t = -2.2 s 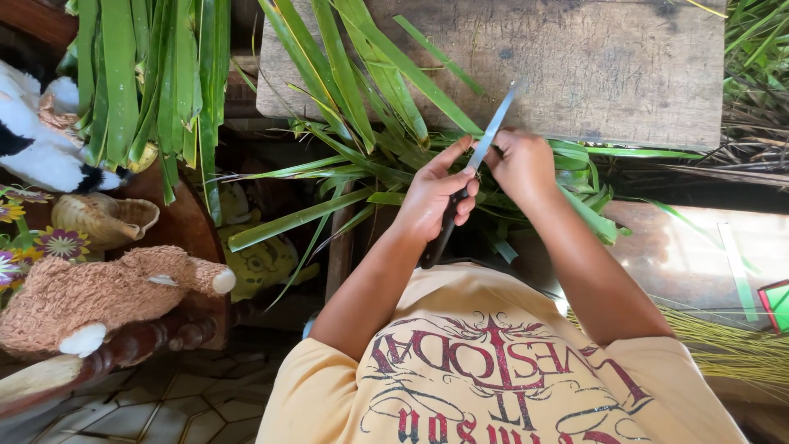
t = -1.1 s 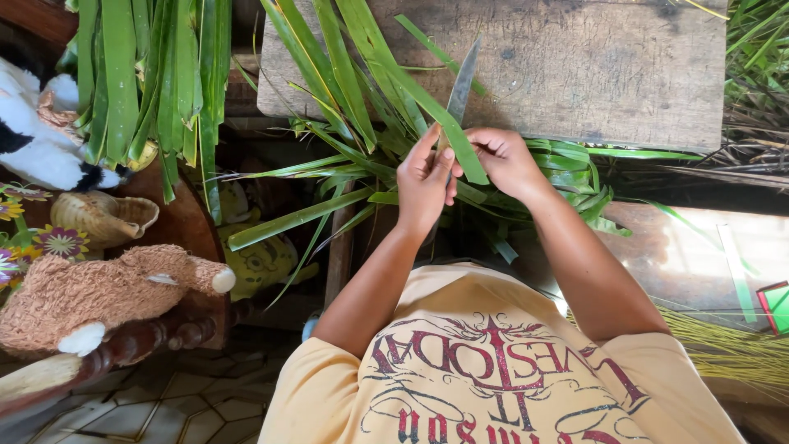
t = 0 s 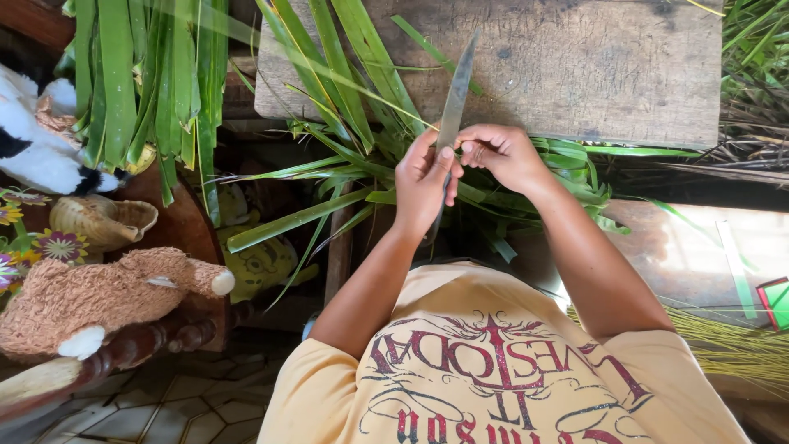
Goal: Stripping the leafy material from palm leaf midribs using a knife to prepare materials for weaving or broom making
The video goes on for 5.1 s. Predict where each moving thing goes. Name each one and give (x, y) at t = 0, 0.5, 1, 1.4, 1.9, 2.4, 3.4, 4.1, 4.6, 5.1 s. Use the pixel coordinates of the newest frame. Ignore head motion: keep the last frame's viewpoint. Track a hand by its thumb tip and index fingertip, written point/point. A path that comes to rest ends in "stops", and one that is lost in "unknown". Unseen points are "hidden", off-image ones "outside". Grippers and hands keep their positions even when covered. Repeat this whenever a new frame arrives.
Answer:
black-handled knife: (448, 133) (421, 127) (433, 132) (476, 162) (438, 132) (392, 113) (446, 140) (466, 147) (424, 125) (407, 114)
palm leaflet with thin yellow midrib: (401, 111) (414, 118) (420, 108) (429, 100) (422, 105) (414, 125) (464, 125) (472, 138) (478, 153) (490, 147)
left hand: (449, 150)/(445, 124) (421, 134)/(407, 101) (432, 144)/(425, 114) (475, 167)/(465, 133) (434, 145)/(424, 122) (394, 126)/(380, 108) (445, 155)/(440, 129) (463, 162)/(454, 122) (422, 140)/(392, 97) (406, 132)/(380, 92)
right hand: (461, 143)/(453, 140) (489, 159)/(490, 158) (483, 166)/(482, 166) (480, 143)/(488, 150) (478, 155)/(476, 159) (475, 158)/(465, 149) (462, 158)/(461, 164) (479, 147)/(474, 147) (489, 158)/(483, 158) (500, 155)/(497, 150)

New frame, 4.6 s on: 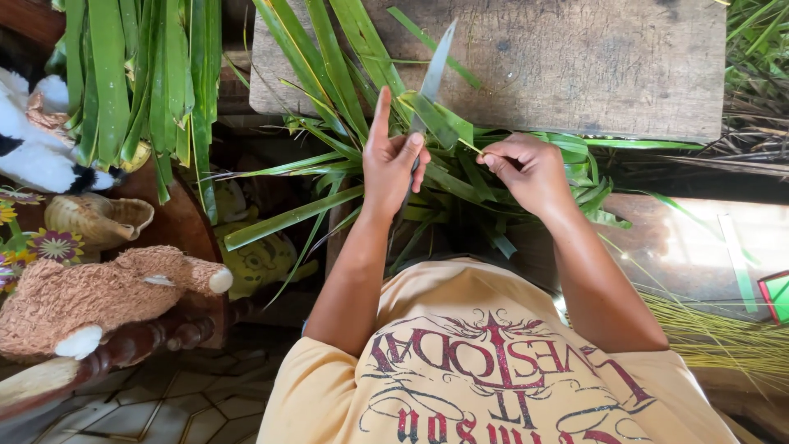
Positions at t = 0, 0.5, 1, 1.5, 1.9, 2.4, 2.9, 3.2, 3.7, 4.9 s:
black-handled knife: (419, 121) (402, 110) (467, 146) (428, 117) (422, 108) (376, 105) (374, 107) (481, 161) (464, 142) (421, 125)
palm leaflet with thin yellow midrib: (475, 149) (487, 142) (477, 137) (472, 147) (469, 152) (484, 144) (458, 143) (453, 130) (452, 132) (460, 137)
left hand: (418, 136)/(387, 92) (401, 129)/(374, 87) (460, 163)/(434, 114) (426, 135)/(381, 89) (420, 133)/(384, 88) (381, 124)/(364, 93) (381, 122)/(360, 88) (479, 175)/(475, 134) (458, 160)/(459, 133) (421, 137)/(417, 117)
right hand: (486, 155)/(480, 155) (497, 150)/(494, 146) (483, 141)/(481, 142) (481, 151)/(477, 155) (477, 156)/(473, 157) (497, 152)/(493, 152) (498, 163)/(494, 159) (491, 152)/(485, 150) (490, 154)/(484, 151) (501, 159)/(495, 153)

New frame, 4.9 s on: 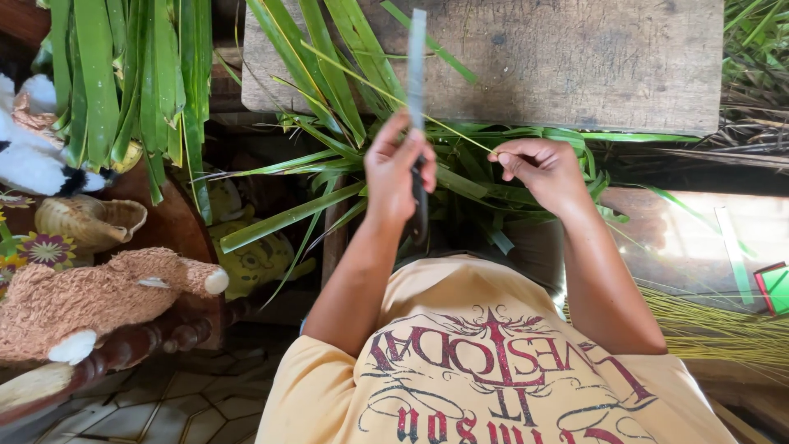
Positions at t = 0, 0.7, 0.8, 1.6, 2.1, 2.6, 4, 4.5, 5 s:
black-handled knife: (417, 121) (394, 97) (406, 105) (564, 197) (575, 212) (603, 254) (400, 125) (393, 130) (406, 132)
palm leaflet with thin yellow midrib: (456, 133) (512, 159) (518, 169) (585, 237) (595, 243) (595, 275) hidden hidden hidden
broad green palm leaflet: (367, 55) (367, 55) (367, 55) (367, 55) (367, 55) (367, 55) (367, 55) (370, 47) (396, 35)
left hand: (417, 133)/(413, 113) (404, 113)/(388, 98) (430, 122)/(405, 95) (570, 217)/(570, 195) (578, 231)/(579, 210) (604, 269)/(605, 254) (409, 142)/(403, 124) (401, 147)/(397, 126) (413, 147)/(409, 127)
right hand: (499, 154)/(492, 149) (539, 176)/(534, 170) (553, 185)/(549, 181) (591, 242)/(588, 232) (614, 252)/(608, 247) (592, 280)/(589, 276) (410, 113)/(411, 105) (429, 92)/(426, 86) (455, 77)/(455, 75)

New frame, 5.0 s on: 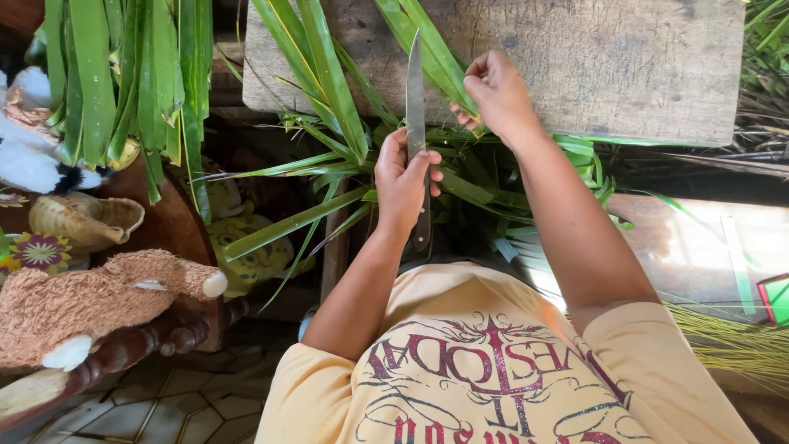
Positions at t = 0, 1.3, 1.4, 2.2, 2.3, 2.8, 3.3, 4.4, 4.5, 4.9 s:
black-handled knife: (417, 138) (465, 152) (465, 154) (397, 110) (389, 106) (449, 147) (388, 114) (402, 122) (420, 126) (382, 112)
broad green palm leaflet: (429, 55) (416, 68) (413, 72) (372, 83) (356, 82) (400, 80) (346, 92) (338, 106) (357, 98) (344, 102)
left hand: (424, 153)/(420, 133) (448, 174)/(456, 140) (446, 177)/(455, 143) (397, 138)/(385, 107) (389, 135)/(375, 103) (449, 170)/(437, 130) (394, 148)/(381, 120) (410, 156)/(402, 133) (425, 159)/(415, 134) (392, 146)/(381, 118)
right hand: (468, 81)/(469, 79) (479, 142)/(470, 154) (478, 146)/(474, 162) (464, 175)/(469, 199) (472, 179)/(469, 197) (457, 140)/(457, 148) (483, 161)/(478, 174) (449, 146)/(440, 134) (429, 142)/(424, 134) (459, 154)/(462, 159)

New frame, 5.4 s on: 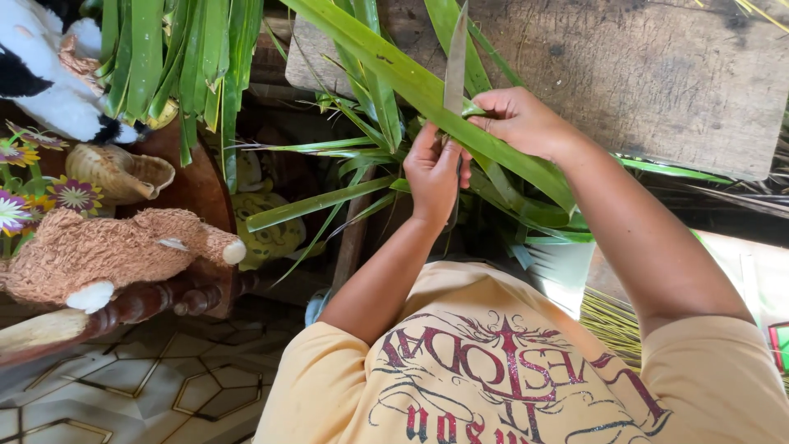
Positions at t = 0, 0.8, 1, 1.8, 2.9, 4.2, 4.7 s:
black-handled knife: (452, 111) (456, 110) (423, 97) (438, 107) (403, 107) (491, 139) (497, 151)
broad green palm leaflet: (419, 89) (445, 107) (443, 112) (453, 122) (479, 143) (459, 122) (430, 75)
left hand: (455, 138)/(448, 112) (457, 136)/(452, 110) (426, 122)/(418, 97) (438, 131)/(428, 99) (404, 130)/(385, 97) (485, 159)/(490, 133) (493, 169)/(486, 120)
right hand: (466, 122)/(456, 120) (473, 119)/(465, 124) (489, 126)/(483, 129) (462, 117)/(458, 119) (439, 121)/(443, 125) (491, 163)/(497, 165) (507, 141)/(499, 141)

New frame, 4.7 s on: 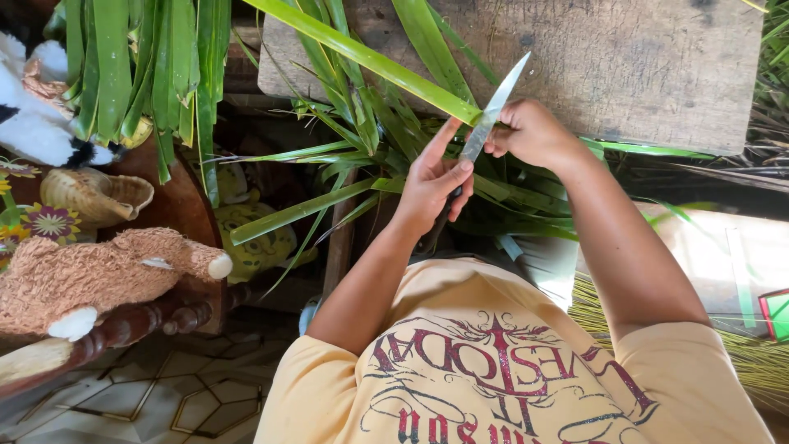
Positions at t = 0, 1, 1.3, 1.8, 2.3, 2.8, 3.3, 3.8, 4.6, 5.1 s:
black-handled knife: (472, 148) (433, 111) (401, 99) (384, 94) (391, 101) (352, 102) (457, 124) (386, 113) (358, 117) (479, 149)
broad green palm leaflet: (401, 76) (446, 119) (432, 126) (429, 127) (435, 122) (428, 121) (437, 106) (429, 132) (423, 114) (438, 106)
left hand: (469, 166)/(459, 117) (434, 136)/(422, 111) (408, 122)/(391, 94) (390, 116)/(375, 91) (400, 118)/(381, 92) (356, 109)/(332, 89) (457, 140)/(447, 99) (386, 111)/(376, 91) (360, 112)/(331, 80) (480, 154)/(477, 125)
right hand: (484, 137)/(476, 137) (468, 144)/(469, 135) (470, 157)/(458, 129) (458, 155)/(447, 129) (453, 140)/(444, 111) (470, 123)/(458, 114) (464, 127)/(459, 118) (490, 186)/(497, 145) (507, 143)/(492, 147) (493, 138)/(493, 151)

